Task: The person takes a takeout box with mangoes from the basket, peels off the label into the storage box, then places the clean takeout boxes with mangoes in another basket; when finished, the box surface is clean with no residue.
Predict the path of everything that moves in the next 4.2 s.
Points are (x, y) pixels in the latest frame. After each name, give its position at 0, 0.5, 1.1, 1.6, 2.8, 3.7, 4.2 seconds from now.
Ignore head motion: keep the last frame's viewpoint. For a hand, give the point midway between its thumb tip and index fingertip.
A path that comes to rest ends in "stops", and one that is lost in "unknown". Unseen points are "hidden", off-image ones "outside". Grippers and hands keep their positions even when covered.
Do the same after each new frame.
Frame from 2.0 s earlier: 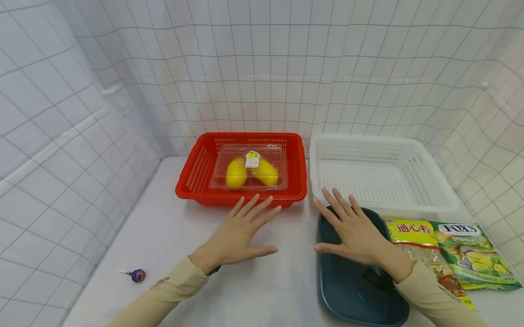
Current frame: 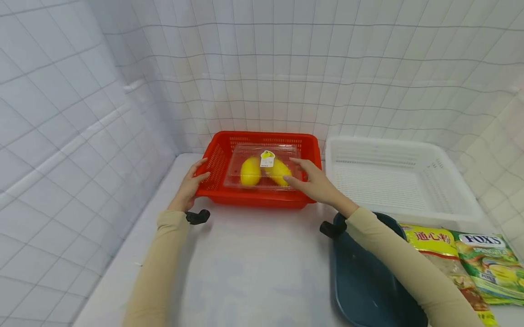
clear plastic takeout box with two mangoes: (264, 167) (263, 167) (263, 167) (261, 167) (276, 158) (306, 154) (318, 176)
white and yellow mango label sticker: (267, 159) (267, 159) (267, 159) (265, 159) (277, 148) (313, 143) (325, 169)
right hand: (279, 169) (276, 159) (279, 160) (281, 163) (298, 147) (341, 151) (357, 176)

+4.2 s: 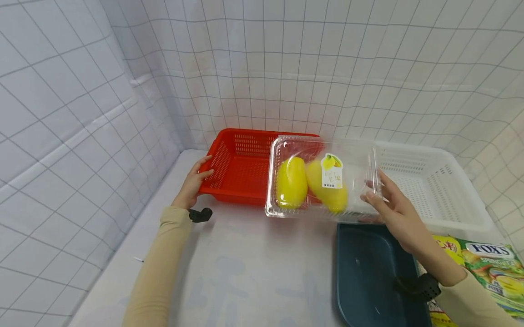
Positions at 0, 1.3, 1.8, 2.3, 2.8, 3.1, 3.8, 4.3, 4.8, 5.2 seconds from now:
clear plastic takeout box with two mangoes: (323, 179) (282, 251) (272, 245) (269, 253) (268, 252) (269, 251) (269, 251) (270, 252) hidden hidden
white and yellow mango label sticker: (332, 172) (287, 238) (282, 234) (275, 242) stops
left hand: (204, 162) (205, 162) (205, 162) (204, 162) (193, 161) (222, 190) (258, 242) (259, 243) unknown
right hand: (363, 180) (318, 240) (308, 249) (304, 253) (302, 253) (302, 252) (304, 253) (305, 239) (276, 234) (265, 242)

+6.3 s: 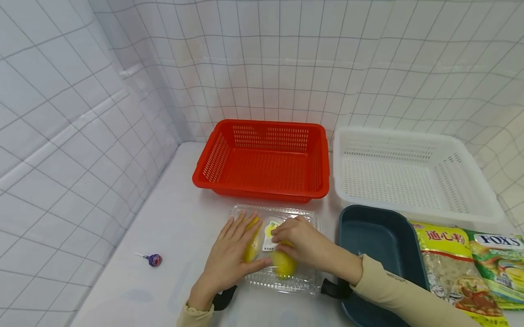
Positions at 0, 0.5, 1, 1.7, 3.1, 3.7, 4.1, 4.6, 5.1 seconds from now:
white and yellow mango label sticker: (272, 236) (271, 234) (271, 226) (292, 207) (360, 219) (358, 231) (363, 228) (365, 230) (362, 246)
right hand: (267, 247) (265, 241) (265, 232) (293, 209) (359, 222) (356, 232) (361, 229) (363, 232) (360, 251)

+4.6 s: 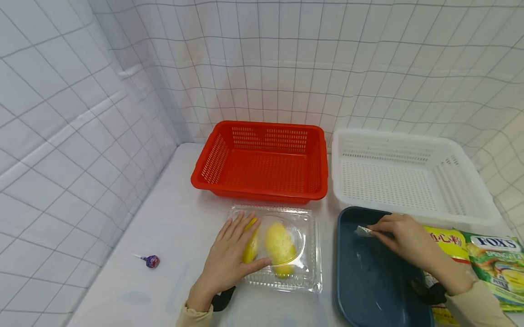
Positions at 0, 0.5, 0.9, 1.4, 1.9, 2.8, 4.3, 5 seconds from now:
white and yellow mango label sticker: (363, 232) (360, 247) (361, 253) (361, 256) stops
right hand: (361, 234) (358, 252) (358, 260) (355, 260) (354, 262) (353, 262) (483, 174) (461, 188)

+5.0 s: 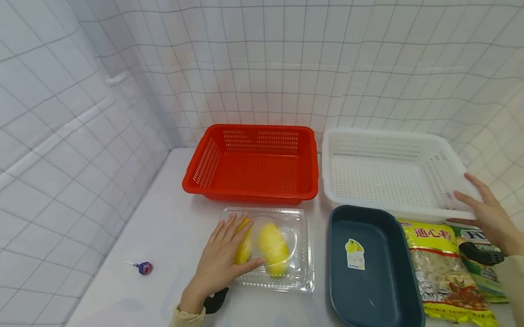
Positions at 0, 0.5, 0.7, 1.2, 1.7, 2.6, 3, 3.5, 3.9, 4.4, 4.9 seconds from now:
clear plastic takeout box with two mangoes: (261, 248) (260, 244) (259, 244) (259, 243) (259, 252) (292, 181) (313, 146) (355, 143) (369, 146) (375, 158) (378, 173)
left hand: (249, 240) (220, 221) (218, 221) (216, 223) (211, 227) (242, 164) (269, 136) (305, 132) (321, 130) (338, 143) (336, 150)

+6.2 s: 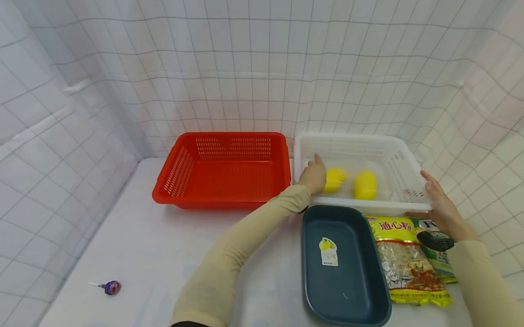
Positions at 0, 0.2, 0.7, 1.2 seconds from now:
left hand: (310, 163) (311, 163) (320, 167) (276, 188)

